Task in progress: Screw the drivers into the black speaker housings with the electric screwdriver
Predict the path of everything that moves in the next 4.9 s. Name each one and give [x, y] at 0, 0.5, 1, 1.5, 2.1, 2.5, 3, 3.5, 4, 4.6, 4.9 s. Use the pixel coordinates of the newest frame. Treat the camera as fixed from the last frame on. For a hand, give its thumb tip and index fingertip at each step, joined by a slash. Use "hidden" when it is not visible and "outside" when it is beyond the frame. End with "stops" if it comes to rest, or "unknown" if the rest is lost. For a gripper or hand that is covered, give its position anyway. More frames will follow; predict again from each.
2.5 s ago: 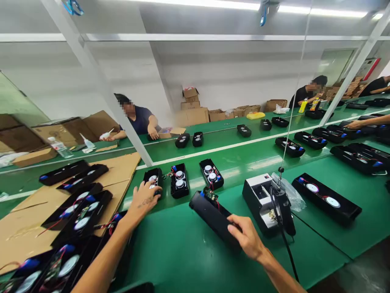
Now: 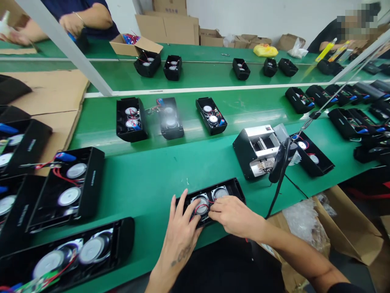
black speaker housing with two drivers: [212, 203] [212, 198] [211, 193] [211, 192] [212, 203] [211, 202] [213, 197] stops
black electric screwdriver: [281, 160] [281, 160] [281, 160] [281, 160] [286, 161] [293, 172] [338, 158] [316, 188] [319, 188] [296, 168] [342, 162]
left hand: [198, 220]/[203, 215] [203, 217]/[205, 212] [203, 210]/[193, 206] [204, 209]/[194, 206] [202, 217]/[199, 219] [203, 217]/[199, 220] [204, 209]/[203, 212] [205, 211]/[205, 214] [206, 212]/[205, 214] [203, 211]/[203, 213] [204, 209]/[203, 213]
right hand: [216, 216]/[212, 219] [215, 216]/[209, 214] [212, 204]/[196, 201] [206, 207]/[198, 198] [274, 167]/[295, 157] [277, 171]/[282, 169] [301, 150]/[307, 152] [267, 191]/[272, 180] [289, 191]/[287, 171] [276, 167]/[285, 167] [300, 153]/[304, 151]

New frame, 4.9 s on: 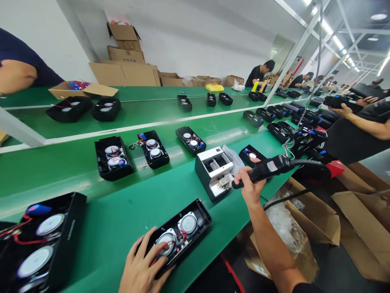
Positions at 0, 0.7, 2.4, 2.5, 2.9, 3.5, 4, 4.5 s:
black electric screwdriver: [263, 170] [255, 165] [224, 217] [224, 217] [223, 218] [232, 207] [269, 162] [237, 170]
right hand: [237, 169]/[242, 166] [233, 167]/[240, 163] [189, 236]/[198, 214] [189, 236]/[198, 214] [188, 238]/[198, 215] [204, 224]/[213, 203] [245, 157]/[250, 155] [220, 178]/[226, 171]

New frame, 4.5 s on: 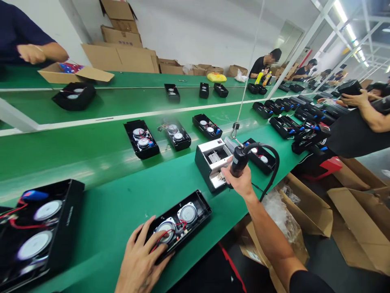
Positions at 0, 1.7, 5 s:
black speaker housing with two drivers: [178, 225] [173, 226] [77, 155]
black electric screwdriver: [239, 162] [252, 186] [227, 177]
right hand: [221, 169]/[228, 163] [221, 185]/[227, 179] unknown

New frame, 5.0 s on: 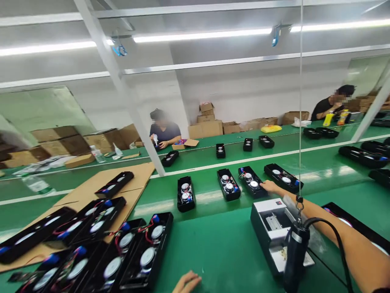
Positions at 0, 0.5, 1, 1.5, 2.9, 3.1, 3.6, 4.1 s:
black speaker housing with two drivers: hidden hidden outside outside outside outside [220, 284] [221, 283]

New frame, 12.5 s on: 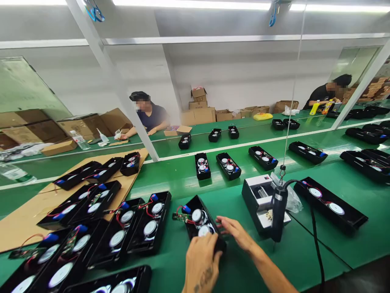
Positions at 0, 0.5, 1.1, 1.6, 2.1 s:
black speaker housing with two drivers: [203, 225] [219, 255] [219, 248] stops
left hand: [213, 247]/[216, 238] outside/[215, 285] [212, 261]/[213, 258] [208, 277]/[213, 271] [212, 275]/[215, 266]
right hand: [221, 226]/[215, 220] [230, 236]/[212, 237] [222, 263]/[217, 264] [227, 273]/[218, 281] [222, 273]/[215, 269]

